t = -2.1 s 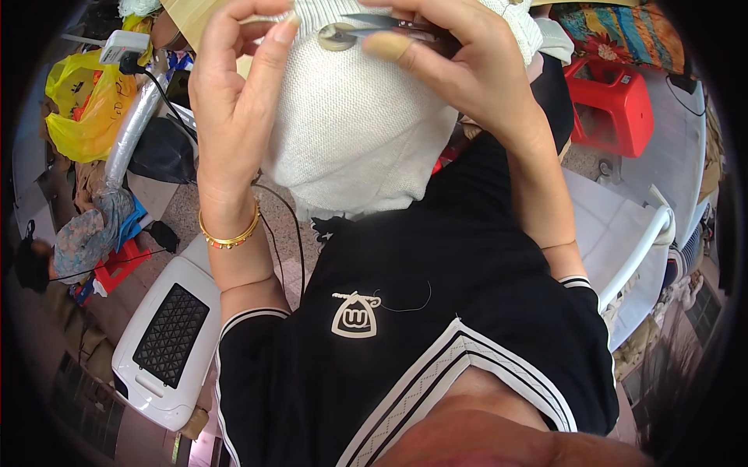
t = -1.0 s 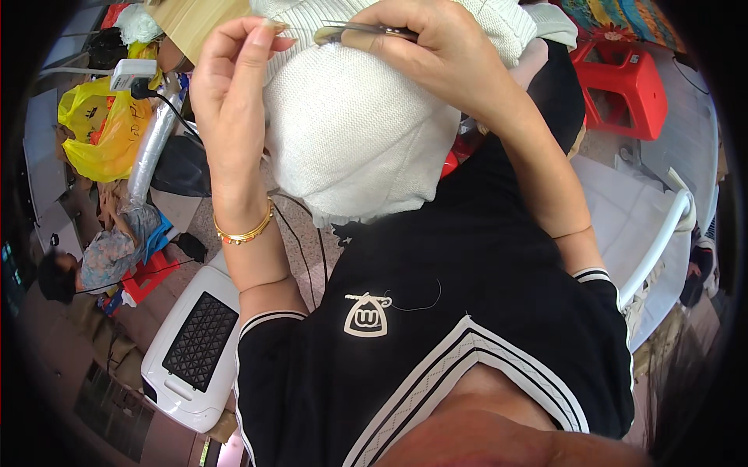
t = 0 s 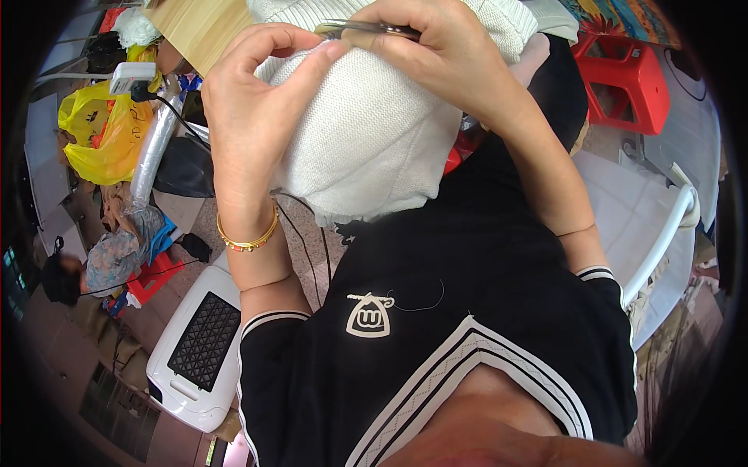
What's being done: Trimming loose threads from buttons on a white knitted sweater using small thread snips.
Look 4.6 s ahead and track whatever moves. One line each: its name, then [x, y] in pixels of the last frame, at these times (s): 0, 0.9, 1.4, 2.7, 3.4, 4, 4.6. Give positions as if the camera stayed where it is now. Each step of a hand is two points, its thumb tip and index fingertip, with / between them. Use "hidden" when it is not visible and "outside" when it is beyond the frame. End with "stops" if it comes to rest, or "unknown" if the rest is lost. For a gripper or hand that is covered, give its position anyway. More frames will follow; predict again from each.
white knitted sweater: [368, 117] [359, 125] [358, 125] [358, 126] [355, 128] [350, 129] [363, 124]
small metal thread snips: [376, 27] [393, 60] [367, 55] [349, 45] [336, 39] [331, 38] [411, 39]
left hand: [328, 50]/[310, 46] [318, 56]/[314, 45] [306, 48]/[308, 37] [303, 39]/[305, 39] [299, 46]/[299, 41] [284, 44]/[292, 39] [246, 136]/[249, 120]
right hand: [368, 39]/[355, 21] [388, 83]/[385, 28] [379, 78]/[366, 37] [375, 42]/[363, 13] [387, 74]/[386, 50] [382, 71]/[385, 50] [391, 63]/[401, 35]

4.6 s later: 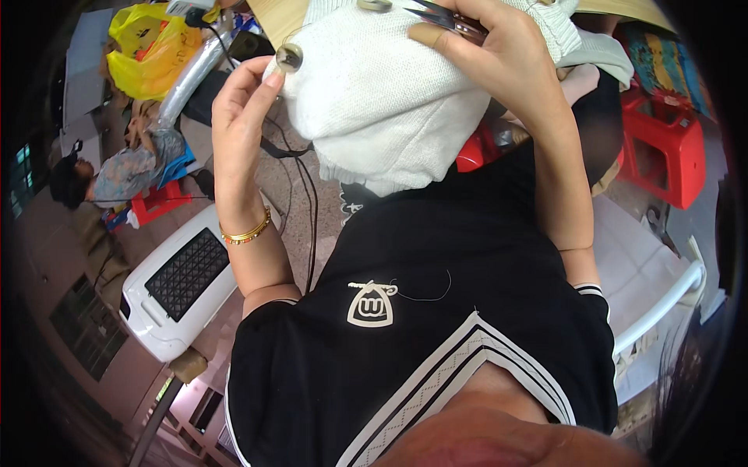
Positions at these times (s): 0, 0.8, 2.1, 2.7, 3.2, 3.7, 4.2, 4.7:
white knitted sweater: [386, 88] [443, 101] [421, 103] [410, 120] [399, 112] [403, 118] [425, 107] [434, 103]
small metal thread snips: [446, 19] [515, 61] [452, 46] [452, 75] [441, 87] [437, 91] [470, 53] [489, 32]
left hand: [276, 73]/[284, 62] [373, 35]/[369, 29] [373, 35]/outside [386, 20]/[410, 5] [408, 8]/[429, 10] [418, 11]/[431, 10] outside [411, 1]/outside
right hand: [422, 34]/[440, 15] [488, 73]/[514, 25] [454, 61]/[443, 20] [454, 47]/[460, 21] [427, 76]/[429, 42] [422, 74]/[429, 38] [463, 51]/[459, 3] [454, 35]/[442, 19]

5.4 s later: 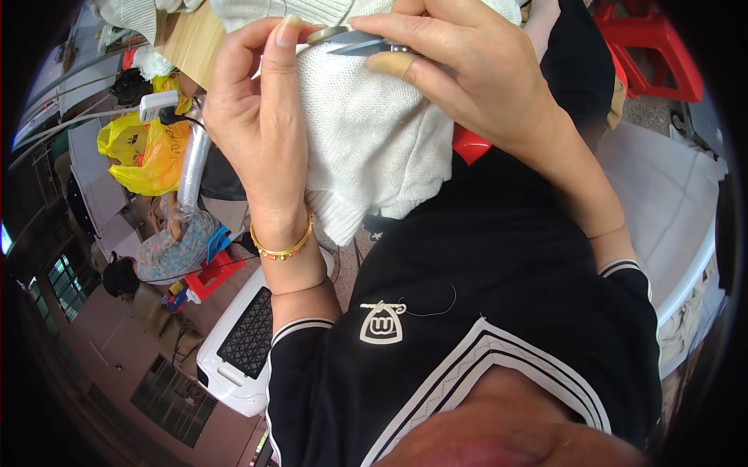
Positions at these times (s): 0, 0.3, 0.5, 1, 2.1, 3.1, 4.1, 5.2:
white knitted sweater: [374, 123] [374, 118] [372, 120] [377, 109] [386, 107] [338, 154] [318, 159] [333, 164]
small metal thread snips: [372, 44] [372, 39] [368, 34] [365, 26] [365, 41] [351, 75] [276, 108] [326, 74]
left hand: [284, 28]/[295, 23] [285, 30]/[293, 24] [285, 29]/[293, 23] [283, 27]/[292, 18] [317, 29]/[328, 23] [306, 137]/[265, 112] [266, 134]/[261, 115] [250, 162]/[252, 137]
right hand: [378, 59]/[366, 14] [379, 52]/[363, 6] [392, 44]/outside [404, 28]/outside [429, 28]/[352, 14] [367, 99]/[311, 56] [301, 108]/[257, 97] [331, 109]/[285, 64]

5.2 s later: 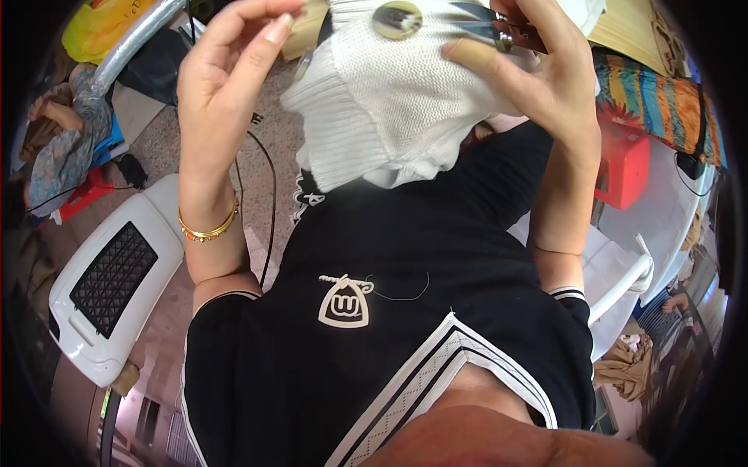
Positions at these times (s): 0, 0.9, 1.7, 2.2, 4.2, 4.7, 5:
white knitted sweater: [397, 93] [437, 97] [428, 129] [428, 99] [432, 109] [436, 111] [431, 105]
small metal thread snips: [491, 26] [542, 63] [456, 98] [479, 29] [476, 58] [480, 43] [518, 43]
left hand: [277, 29]/[296, 6] [351, 25]/[375, 4] [370, 36]/[387, 11] [375, 17]/[385, 0] [392, 30]/[399, 1] [412, 22]/[418, 10] [410, 17]/[418, 10]
right hand: [453, 48]/outside [562, 79]/[580, 61] [452, 52]/[453, 14] [443, 29]/outside [472, 44]/[462, 7] [470, 52]/[460, 6] [497, 51]/outside

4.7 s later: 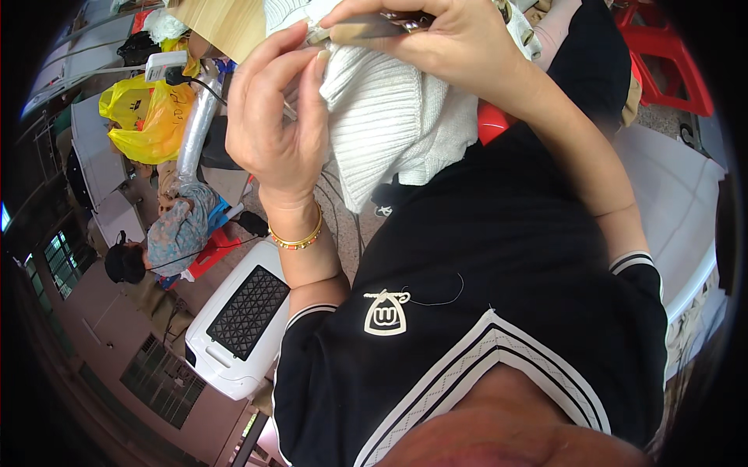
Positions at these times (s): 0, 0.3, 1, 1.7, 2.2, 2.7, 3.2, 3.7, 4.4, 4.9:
white knitted sweater: [392, 105] [390, 101] [389, 102] [387, 105] [426, 49] [374, 77] [363, 89] [388, 86] [409, 85] [411, 93]
small metal thread snips: [380, 25] [386, 4] [360, 29] [358, 33] [580, 16] [548, 49] [557, 61] [585, 79] [456, 39] [428, 47]
left hand: [323, 52]/[311, 46] [322, 49]/[315, 44] [324, 48]/[312, 41] [332, 68]/[276, 43] [349, 96]/[332, 63] [150, 161]/[135, 158] [193, 133]/[173, 151] [245, 114]/[236, 116] [330, 88]/[338, 64] [370, 80]/[373, 65]
right hand: [385, 36]/[329, 18] [372, 30]/outside [403, 38]/[384, 4] [400, 35]/outside [544, 6]/outside [523, 53]/[509, 4] [543, 58]/[540, 36] [575, 67]/[569, 47] [466, 61]/[449, 18] [442, 54]/[429, 21]

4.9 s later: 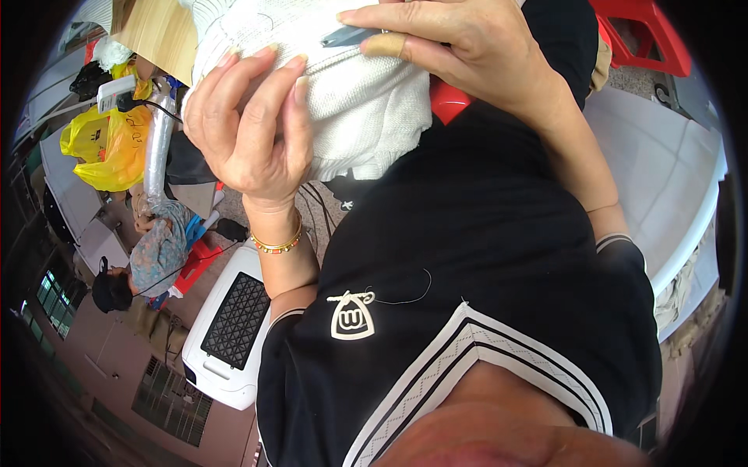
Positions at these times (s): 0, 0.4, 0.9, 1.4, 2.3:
white knitted sweater: [345, 88] [345, 83] [340, 65] [330, 62] [350, 28]
small metal thread snips: [354, 35] [369, 25] [464, 31] [416, 24] hidden
left hand: [303, 80]/[301, 65] [295, 80]/[292, 66] [251, 122]/[235, 112] [238, 129]/[229, 120] [229, 130]/[215, 122]
right hand: [374, 39]/[350, 7] [392, 37]/[371, 3] [457, 47]/[449, 9] [424, 37]/[417, 3] [530, 0]/outside

